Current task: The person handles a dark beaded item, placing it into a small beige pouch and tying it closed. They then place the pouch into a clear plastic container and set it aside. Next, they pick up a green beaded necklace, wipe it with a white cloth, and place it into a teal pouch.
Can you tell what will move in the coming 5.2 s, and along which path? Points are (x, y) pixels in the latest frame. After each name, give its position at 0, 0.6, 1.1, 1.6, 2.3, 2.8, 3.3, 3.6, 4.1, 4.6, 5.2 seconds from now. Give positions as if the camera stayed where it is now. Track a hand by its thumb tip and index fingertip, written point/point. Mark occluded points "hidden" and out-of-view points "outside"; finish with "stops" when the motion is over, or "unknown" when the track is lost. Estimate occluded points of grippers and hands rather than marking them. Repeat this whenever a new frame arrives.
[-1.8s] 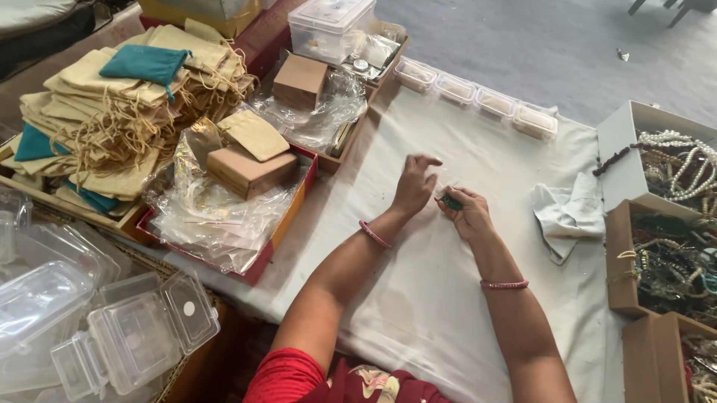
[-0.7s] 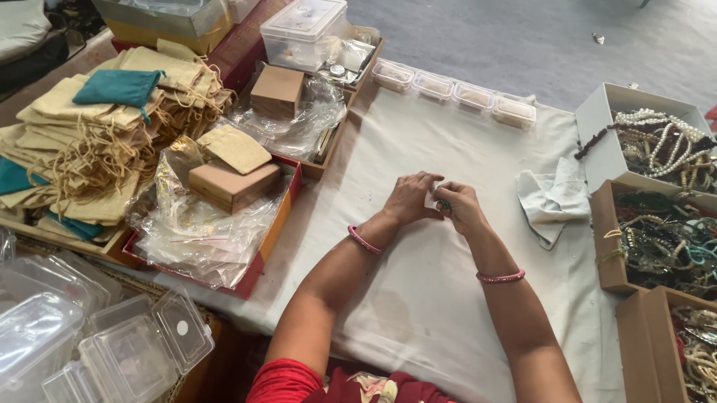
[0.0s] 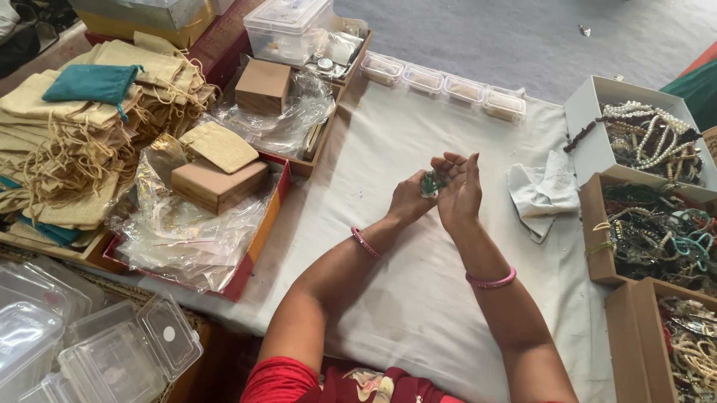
green beaded necklace in small clear bag: (429, 184) (421, 176) (418, 197) (412, 188) (397, 183) (399, 189) (401, 189) (402, 190) (418, 199) (420, 193) (406, 189)
teal drawstring pouch: (91, 84) (91, 84) (91, 84) (91, 84) (91, 84) (91, 84) (156, 43) (335, 66) (383, 161) (390, 167) (406, 173)
left hand: (439, 193)/(431, 182) (439, 181)/(431, 162) (426, 178)/(428, 158) (401, 174)/(401, 156) (381, 150)/(373, 146) (162, 53)/(163, 55) (144, 30)/(145, 41) (343, 89)/(341, 88) (387, 176)/(391, 172) (392, 183)/(401, 166) (405, 190)/(415, 176)
right hand: (480, 156)/(449, 156) (467, 172)/(452, 169) (470, 171)/(447, 166) (413, 201)/(426, 170) (395, 208)/(407, 176) (398, 211)/(406, 183) (401, 211)/(409, 183) (403, 211)/(408, 187) (431, 196)/(424, 193) (409, 205)/(423, 203) (412, 200)/(408, 194)

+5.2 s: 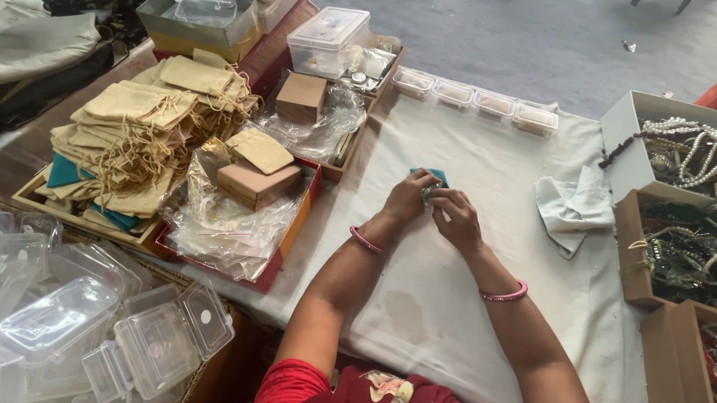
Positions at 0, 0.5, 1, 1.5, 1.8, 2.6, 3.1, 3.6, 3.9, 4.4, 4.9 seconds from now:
left hand: (429, 197)/(439, 183) (427, 199)/(443, 181) (427, 212)/(449, 193) (424, 197)/(443, 182) (423, 193)/(438, 180) (421, 186)/(429, 171) (422, 187)/(426, 177) (422, 183)/(427, 173) (422, 190)/(429, 177) (426, 186)/(430, 177) (420, 171)/(427, 160)
right hand: (435, 205)/(431, 200) (427, 210)/(427, 200) (427, 219)/(424, 204) (418, 215)/(426, 198) (412, 210)/(422, 182) (423, 198)/(429, 180) (429, 198)/(432, 184) (437, 200)/(435, 189) (431, 201)/(436, 191) (425, 202)/(436, 179) (438, 188)/(441, 180)

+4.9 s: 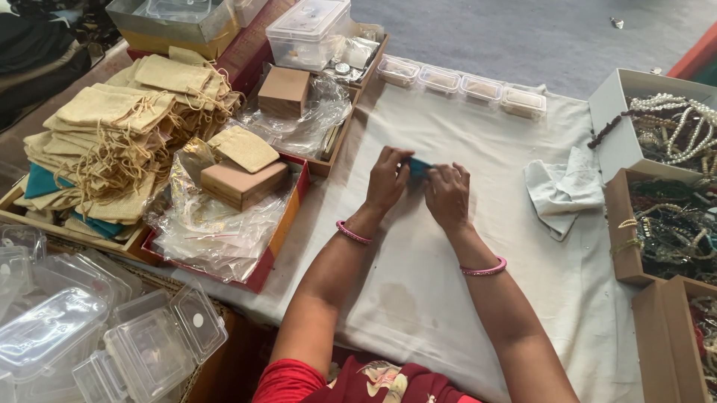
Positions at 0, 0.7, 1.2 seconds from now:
left hand: (406, 163)/(413, 151) (388, 161)/(397, 149) (416, 176)/(415, 163)
right hand: (426, 179)/(428, 170) (397, 206)/(408, 168) (429, 179)/(433, 170)

